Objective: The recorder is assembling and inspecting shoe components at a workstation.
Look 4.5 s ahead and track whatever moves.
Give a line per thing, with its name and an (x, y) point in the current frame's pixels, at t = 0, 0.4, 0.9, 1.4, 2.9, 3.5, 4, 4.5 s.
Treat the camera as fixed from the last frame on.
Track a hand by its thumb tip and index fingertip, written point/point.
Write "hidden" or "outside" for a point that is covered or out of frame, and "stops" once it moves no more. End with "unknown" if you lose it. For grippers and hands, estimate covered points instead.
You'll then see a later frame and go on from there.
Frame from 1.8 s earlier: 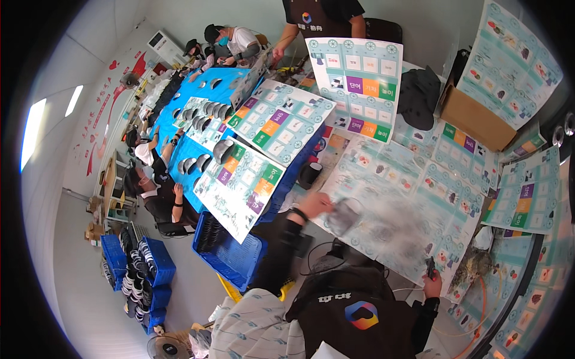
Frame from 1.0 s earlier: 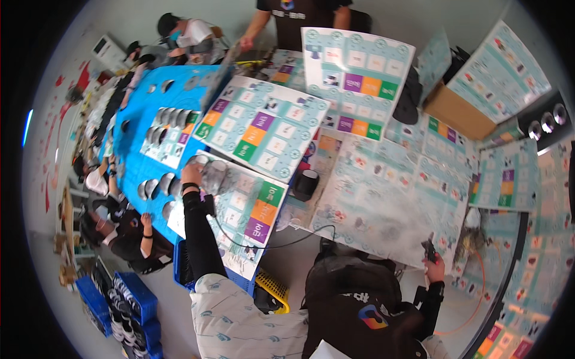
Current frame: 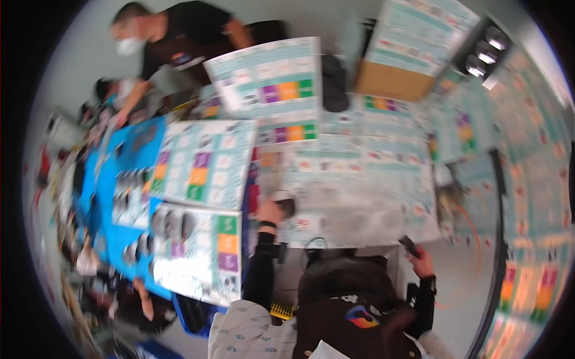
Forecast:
curved black shoe piece: (283, 206) (360, 241) (338, 220) (353, 210) (351, 215) stops
glue spray gun: (410, 246) (394, 221) (399, 212) (398, 212) (368, 215) (375, 218) (371, 214) (369, 221)
left hand: (283, 204)/(277, 207) (356, 238)/(351, 233) (329, 220)/(324, 216) (344, 207)/(342, 205) (340, 218)/(337, 212) stops
right hand: (412, 257)/(412, 250) (395, 231)/(392, 225) (402, 223)/(397, 215) (401, 222)/(396, 214) (376, 219)/(374, 214) (381, 222)/(379, 215) (376, 221)/(372, 214) (375, 226)/(370, 220)

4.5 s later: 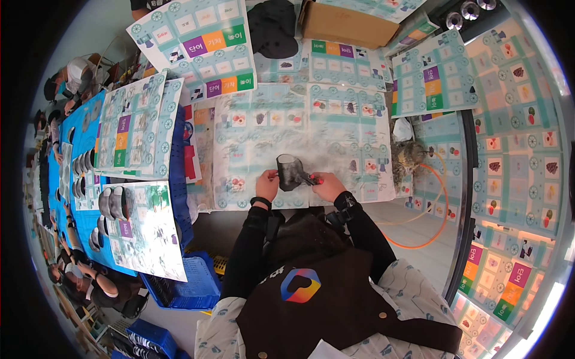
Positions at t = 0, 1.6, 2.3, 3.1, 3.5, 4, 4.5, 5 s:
curved black shoe piece: (289, 172) (287, 172) (287, 172) (287, 172) (287, 172) (292, 171) (169, 200) (142, 195)
glue spray gun: (307, 179) (299, 164) (300, 164) (297, 177) (304, 183) (352, 178) (353, 174) (357, 190)
left hand: (276, 174)/(275, 169) (269, 173)/(263, 172) (238, 195)/(238, 193) (247, 192)/(248, 189) (257, 177)/(257, 177) (278, 171)/(271, 172) (160, 199)/(155, 199) (128, 195)/(130, 190)
right hand: (314, 184)/(309, 177) (304, 173)/(303, 164) (304, 171)/(302, 164) (305, 181)/(300, 176) (312, 187)/(305, 180) (351, 188)/(349, 182) (355, 186)/(351, 178) (353, 200)/(353, 190)

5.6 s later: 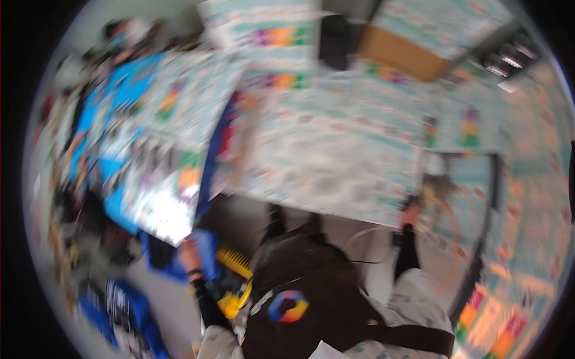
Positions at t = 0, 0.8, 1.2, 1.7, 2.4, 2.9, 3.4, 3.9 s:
left hand: (192, 239)/(191, 236) (244, 317)/(247, 323) (231, 303)/(230, 310) (217, 291)/(217, 297) (210, 290)/(204, 291) (234, 298)/(229, 295) (226, 297)/(223, 300) (230, 297)/(230, 305)
right hand: (406, 205)/(411, 201) (249, 236)/(244, 235) (240, 276)/(238, 275) (237, 276)/(235, 275) (242, 276)/(242, 274) stops

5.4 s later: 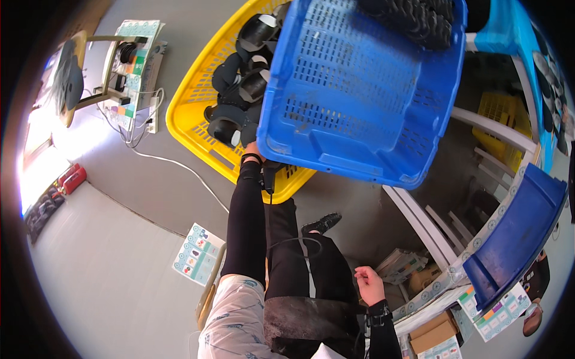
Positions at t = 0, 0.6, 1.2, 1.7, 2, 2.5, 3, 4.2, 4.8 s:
stack of black shoe pieces: hidden hidden (357, 290) (475, 314) (481, 319) (478, 299) (480, 297) (478, 297) (483, 288)
left hand: (268, 143)/(263, 137) (309, 158)/(306, 148) (351, 285)/(351, 265) (476, 298)/(486, 292) (484, 302)/(490, 305) (484, 284)/(486, 282) (474, 287)/(488, 287) (466, 294)/(471, 290) (472, 287)/(476, 282)
right hand: (361, 276)/(359, 270) (364, 284)/(363, 278) (392, 315)/(394, 310) outside/(387, 358) outside/(353, 358) (335, 353)/(336, 351) (348, 350)/(352, 351) (352, 340)/(357, 346) (352, 340)/(357, 344)

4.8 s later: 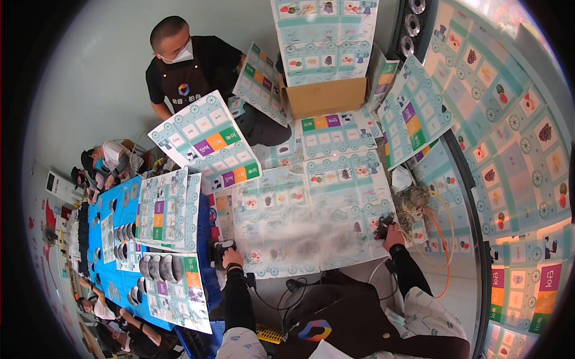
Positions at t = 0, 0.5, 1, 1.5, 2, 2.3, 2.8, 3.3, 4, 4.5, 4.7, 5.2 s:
teal printed poster board: (412, 112) (412, 112) (412, 112) (412, 112) (414, 112) (411, 116) (301, 144) (272, 117) (259, 116) (261, 122) stops
left hand: (235, 249)/(231, 249) (235, 249)/(231, 248) (231, 244)/(228, 243) (231, 248)/(227, 247) (235, 243)/(231, 237) (268, 231)/(258, 221) (280, 140)/(279, 138) (246, 101)/(244, 99) (258, 117)/(260, 141) (245, 195)/(240, 193) (221, 243)/(216, 239) (234, 267)/(225, 267)
right hand: (385, 241)/(391, 225) (386, 241)/(393, 225) (385, 238)/(390, 226) (388, 233)/(394, 223) (419, 141)/(422, 144) (411, 142)/(412, 141) (328, 151)/(338, 135) (372, 210)/(374, 202) (371, 219)/(372, 216) (378, 232)/(381, 228) (386, 246)/(393, 231) (388, 241)/(394, 230)

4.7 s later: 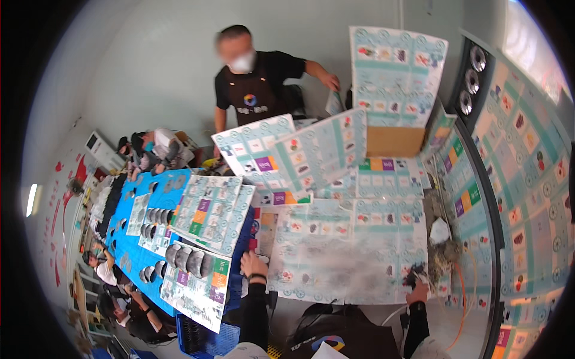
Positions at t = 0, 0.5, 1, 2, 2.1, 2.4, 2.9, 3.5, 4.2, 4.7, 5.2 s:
glue spray gun: (415, 276) (415, 274) (415, 274) (386, 312) (385, 311) (383, 303) (389, 287) (359, 278) (352, 278) (360, 273) (359, 283)
curved black shoe piece: hidden hidden hidden (280, 271) (288, 273) (329, 277) (337, 283) (346, 276) stops
left hand: (257, 256)/(253, 251) (262, 281)/(252, 278) (247, 292)/(244, 286) (285, 275)/(281, 274) (295, 278)/(291, 277) (342, 284)/(336, 283) (331, 281)/(325, 279) (339, 275)/(335, 271) stops
right hand: (410, 293)/(420, 280) (413, 289)/(421, 279) (417, 282)/(425, 273) (396, 319)/(400, 308) (395, 318)/(398, 307) (390, 308)/(392, 302) (392, 297)/(391, 292) (366, 286)/(367, 281) (363, 285)/(363, 281) (369, 284)/(371, 280) (364, 291)/(364, 285)

